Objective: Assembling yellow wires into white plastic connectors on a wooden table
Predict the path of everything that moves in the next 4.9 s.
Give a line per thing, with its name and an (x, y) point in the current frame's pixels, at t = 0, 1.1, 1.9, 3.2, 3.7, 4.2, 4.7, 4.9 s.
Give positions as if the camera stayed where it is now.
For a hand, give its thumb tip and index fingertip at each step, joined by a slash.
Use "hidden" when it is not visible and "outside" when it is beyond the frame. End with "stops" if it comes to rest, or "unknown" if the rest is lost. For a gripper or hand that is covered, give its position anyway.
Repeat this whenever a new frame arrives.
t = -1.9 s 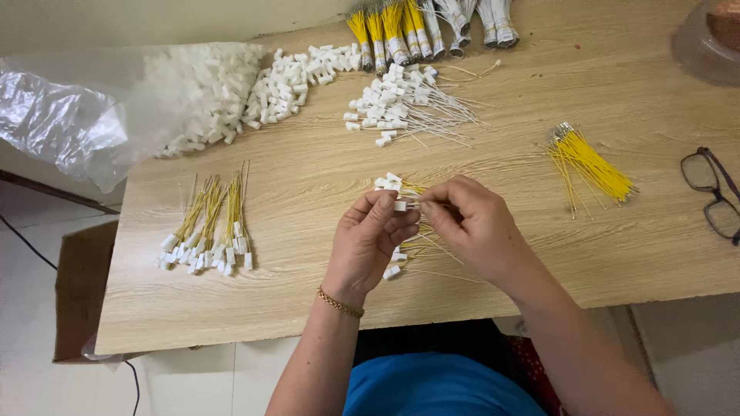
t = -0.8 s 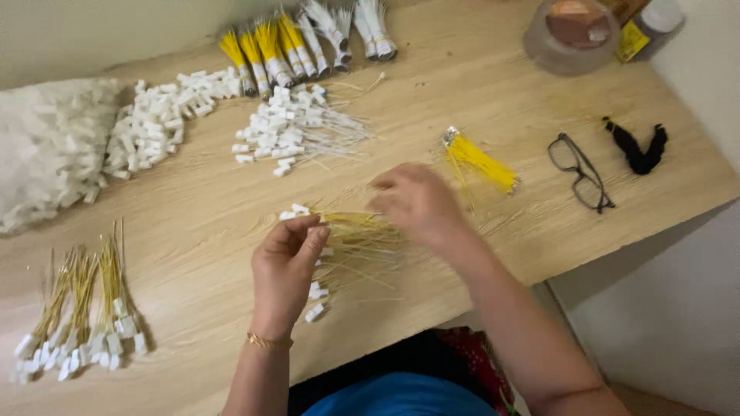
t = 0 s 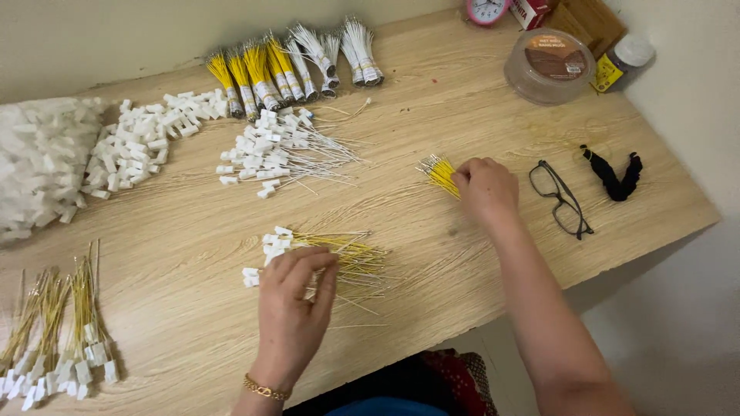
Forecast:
small bunch of yellow wires: (458, 181) (488, 131) (368, 286) (353, 259) (293, 208) (305, 237) (310, 254) (311, 254)
white connector with wire: hidden hidden hidden (256, 193) (237, 217) (269, 246) (273, 257) (278, 260)
left hand: (336, 267)/(338, 259) (397, 290)/(389, 263) (299, 311)/(298, 283) (267, 200)/(256, 194) (228, 219)/(233, 206) (252, 244)/(268, 234) (256, 251)/(272, 243) (262, 256)/(277, 246)
right hand: (455, 173)/(459, 177) (494, 143)/(477, 146) (364, 294)/(358, 299) (332, 269)/(332, 270) (273, 211)/(274, 208) (292, 242)/(293, 237) (296, 261)/(300, 254) (296, 261)/(296, 254)

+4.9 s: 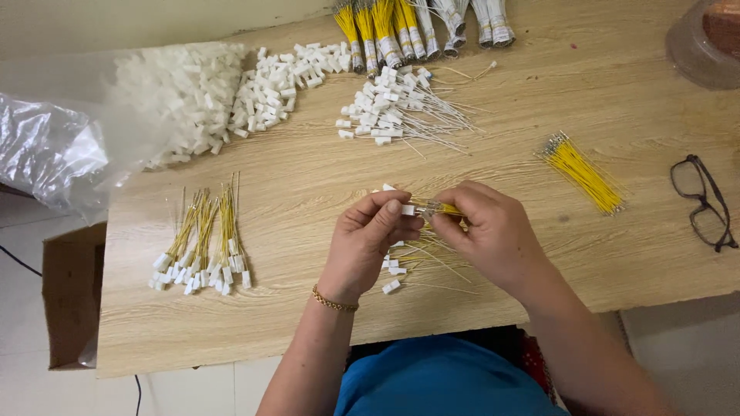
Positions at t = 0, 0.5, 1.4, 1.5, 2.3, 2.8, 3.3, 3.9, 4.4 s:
small bunch of yellow wires: (446, 209) (444, 209) (446, 178) (456, 166) (454, 166) (454, 175) (464, 191) (459, 195) (453, 200)
white connector with wire: hidden hidden hidden hidden (398, 160) (421, 186) (424, 192) (415, 194) (420, 200)
left hand: (396, 204)/(407, 197) (404, 204)/(411, 200) (393, 136)/(396, 125) (395, 136)/(397, 130) (413, 170)/(417, 151) (419, 183)/(425, 181) (414, 189)/(412, 182) (404, 190)/(402, 180) (411, 194)/(408, 184)
right hand: (431, 213)/(432, 207) (429, 215)/(431, 211) (442, 174)/(436, 189) (451, 174)/(447, 185) (445, 175)/(444, 174) (449, 183)/(443, 188) (437, 196)/(439, 192) (440, 196)/(444, 195) (436, 205)/(439, 198)

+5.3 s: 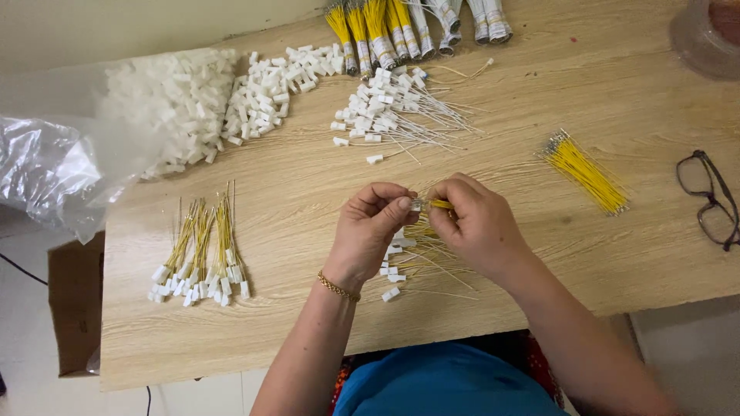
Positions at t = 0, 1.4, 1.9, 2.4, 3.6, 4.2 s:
small bunch of yellow wires: (439, 205) (455, 186) (463, 193) (463, 203) (457, 201) (438, 196)
white connector with wire: (375, 158) (394, 195) (418, 208) (417, 206) (427, 208) (412, 206)
left hand: (408, 199)/(404, 192) (418, 189)/(419, 179) (421, 203)/(426, 202) (413, 199)/(415, 184) (416, 200)/(424, 197) (400, 189)/(401, 178)
right hand: (433, 206)/(432, 200) (442, 190)/(440, 185) (455, 205)/(452, 216) (439, 211)/(447, 217) (445, 207)/(449, 208) (438, 207)/(440, 210)

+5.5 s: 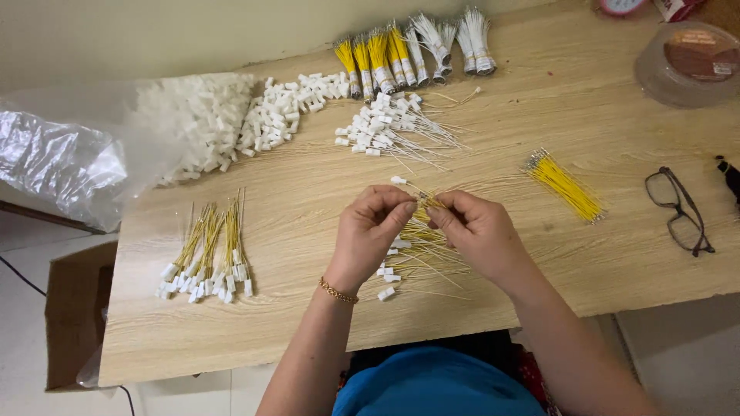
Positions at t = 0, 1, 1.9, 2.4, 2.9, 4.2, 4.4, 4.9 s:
small bunch of yellow wires: (435, 203) (449, 201) (439, 203) (441, 202) (439, 197) (442, 170) (447, 166) (441, 203)
white connector with wire: hidden hidden hidden (347, 140) (347, 140) (334, 144) (333, 145) (423, 202)
left hand: (412, 206)/(413, 200) (406, 207)/(408, 196) (403, 206)/(408, 197) (404, 206)/(408, 197) (402, 205)/(407, 197) (347, 152)/(348, 149) (338, 151)/(337, 143) (418, 204)/(418, 193)
right hand: (432, 211)/(431, 215) (438, 199)/(438, 201) (430, 209)/(430, 208) (433, 206)/(434, 210) (431, 203)/(431, 208) (440, 173)/(429, 176) (445, 176)/(439, 167) (440, 206)/(434, 203)

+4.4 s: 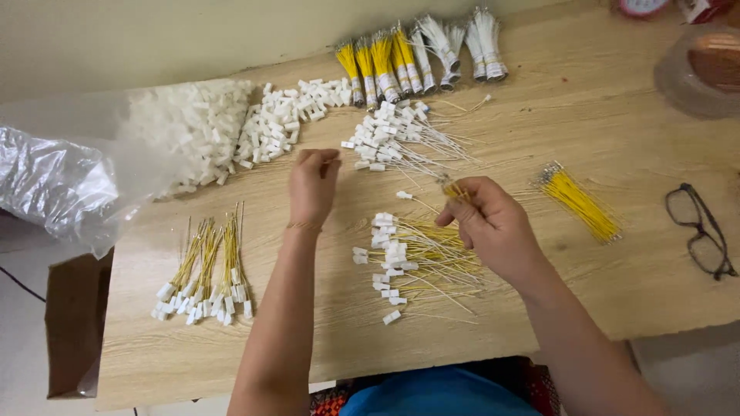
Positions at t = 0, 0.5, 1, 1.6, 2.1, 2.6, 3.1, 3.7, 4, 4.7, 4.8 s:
small bunch of yellow wires: (456, 191) (449, 231) (452, 233) (445, 229) (456, 230) (458, 235) (453, 234) (443, 231) (436, 227) (473, 175) (469, 177)
white connector with wire: (333, 159) (431, 241) (435, 250) (431, 248) (428, 243) (420, 244) (424, 245) (428, 246) (428, 241) hidden hidden
left hand: (338, 163)/(338, 155) (425, 232)/(425, 221) (423, 234)/(425, 234) (424, 236)/(423, 236) (421, 234)/(418, 215) (414, 236)/(411, 213) (417, 236)/(413, 216) (422, 237)/(419, 224) (423, 238)/(420, 224) (369, 168)/(371, 154) (371, 168)/(371, 158)
right hand: (454, 202)/(447, 191) (448, 235)/(442, 231) (445, 239)/(442, 244) (437, 235)/(436, 239) (440, 239)/(439, 238) (449, 239)/(448, 237) (443, 241)/(444, 243) (440, 240)/(441, 239) (437, 238)/(437, 237) (466, 182)/(464, 173) (468, 182)/(462, 178)

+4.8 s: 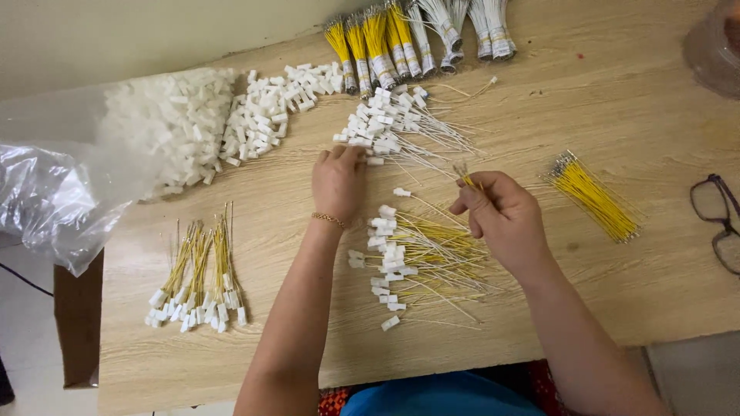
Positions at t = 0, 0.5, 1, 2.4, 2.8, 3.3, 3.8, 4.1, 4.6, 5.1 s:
small bunch of yellow wires: (468, 183) (457, 216) (449, 252) (460, 248) (450, 251) (439, 247) (445, 225) (453, 208) (449, 235) (457, 265)
white connector with wire: (356, 190) (359, 199) (412, 258) (415, 254) (415, 252) (422, 256) hidden hidden hidden hidden
white connector with wire: hidden hidden hidden hidden hidden hidden hidden (367, 156) (390, 225) (429, 268)
left hand: (364, 165)/(364, 154) (365, 196)/(369, 184) (411, 249)/(412, 239) (404, 250)/(401, 228) (409, 249)/(405, 230) (415, 250)/(412, 237) (358, 164)/(359, 158) (373, 167)/(372, 160) (395, 228)/(398, 217) (421, 268)/(428, 263)
right hand: (467, 189)/(461, 184) (438, 221)/(440, 215) (434, 254)/(438, 255) (440, 256)/(443, 257) (436, 257)/(438, 255) (435, 255)/(434, 254) (441, 225)/(436, 228) (450, 219)/(446, 206) (440, 240)/(438, 237) (440, 271)/(440, 269)

